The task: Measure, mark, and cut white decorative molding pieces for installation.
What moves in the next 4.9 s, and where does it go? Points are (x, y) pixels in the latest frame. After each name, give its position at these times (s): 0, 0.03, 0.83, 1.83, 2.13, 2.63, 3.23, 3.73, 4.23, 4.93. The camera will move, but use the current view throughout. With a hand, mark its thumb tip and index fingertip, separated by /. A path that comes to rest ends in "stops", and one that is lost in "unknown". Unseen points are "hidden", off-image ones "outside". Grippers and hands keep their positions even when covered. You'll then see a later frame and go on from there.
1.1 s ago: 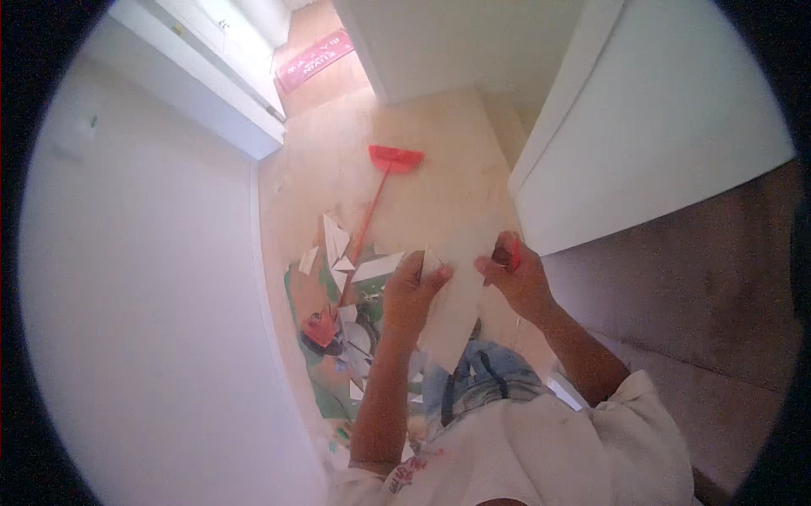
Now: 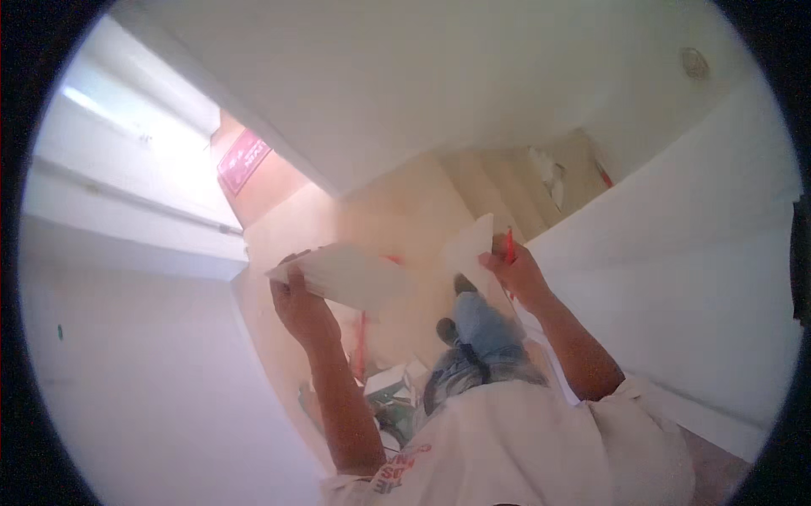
large white angled molding piece: (348, 276) (346, 266) (550, 111) (587, 73) (554, 72) (538, 98) (519, 143) (543, 133) (567, 138) (609, 182)
small white triangular molding piece: (471, 249) (472, 244) (581, 155) (604, 106) (573, 107) (554, 136) (537, 162) (568, 139) (592, 147) (631, 180)
red marking pen: (509, 245) (507, 240) (615, 158) (648, 122) (618, 118) (595, 147) (561, 166) (577, 147) (602, 156) (599, 292)
left hand: (298, 268)/(303, 256) (289, 260)/(296, 247) (509, 77)/(514, 78) (537, 44)/(549, 50) (518, 53)/(520, 59) (505, 80)/(504, 81) (490, 129)/(493, 129) (564, 142)/(566, 141) (589, 150)/(597, 145) (628, 176)/(623, 170)
right hand: (480, 259)/(482, 254) (481, 248)/(480, 243) (594, 148)/(589, 152) (632, 101)/(627, 106) (601, 97)/(594, 105) (579, 129)/(574, 136) (554, 155)/(549, 160) (567, 139)/(569, 146) (596, 147)/(595, 153) (593, 284)/(587, 286)

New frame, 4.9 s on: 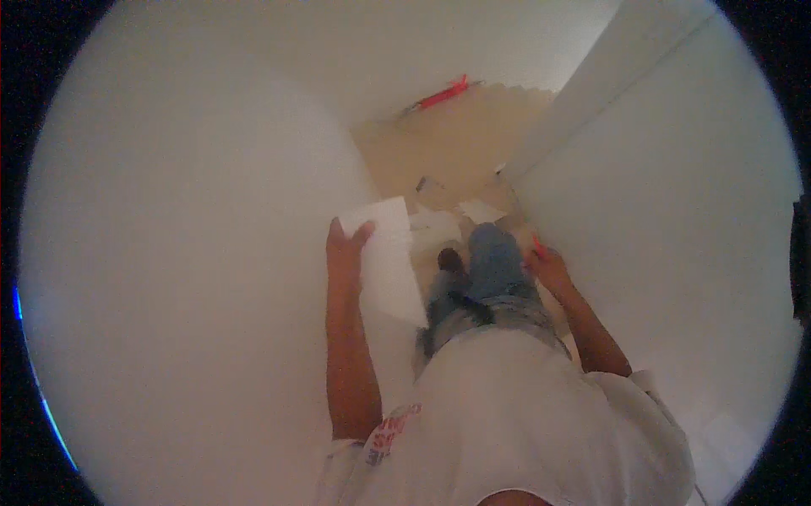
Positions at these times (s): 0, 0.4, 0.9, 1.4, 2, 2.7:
large white angled molding piece: (390, 275) (412, 264) (333, 263) (394, 189) (478, 42) outside
small white triangular molding piece: (380, 219) (375, 207) (299, 204) (341, 91) (392, 7) outside
red marking pen: (539, 248) (474, 285) (402, 295) (490, 233) (527, 72) hidden
left hand: (376, 234)/(363, 227) (365, 220)/(367, 214) (288, 217)/(299, 212) (320, 98)/(323, 101) (391, 4)/(397, 1) outside
right hand: (528, 260)/(527, 264) (457, 299)/(458, 288) (376, 323)/(389, 295) (454, 244)/(464, 244) (505, 65)/(504, 77) unknown

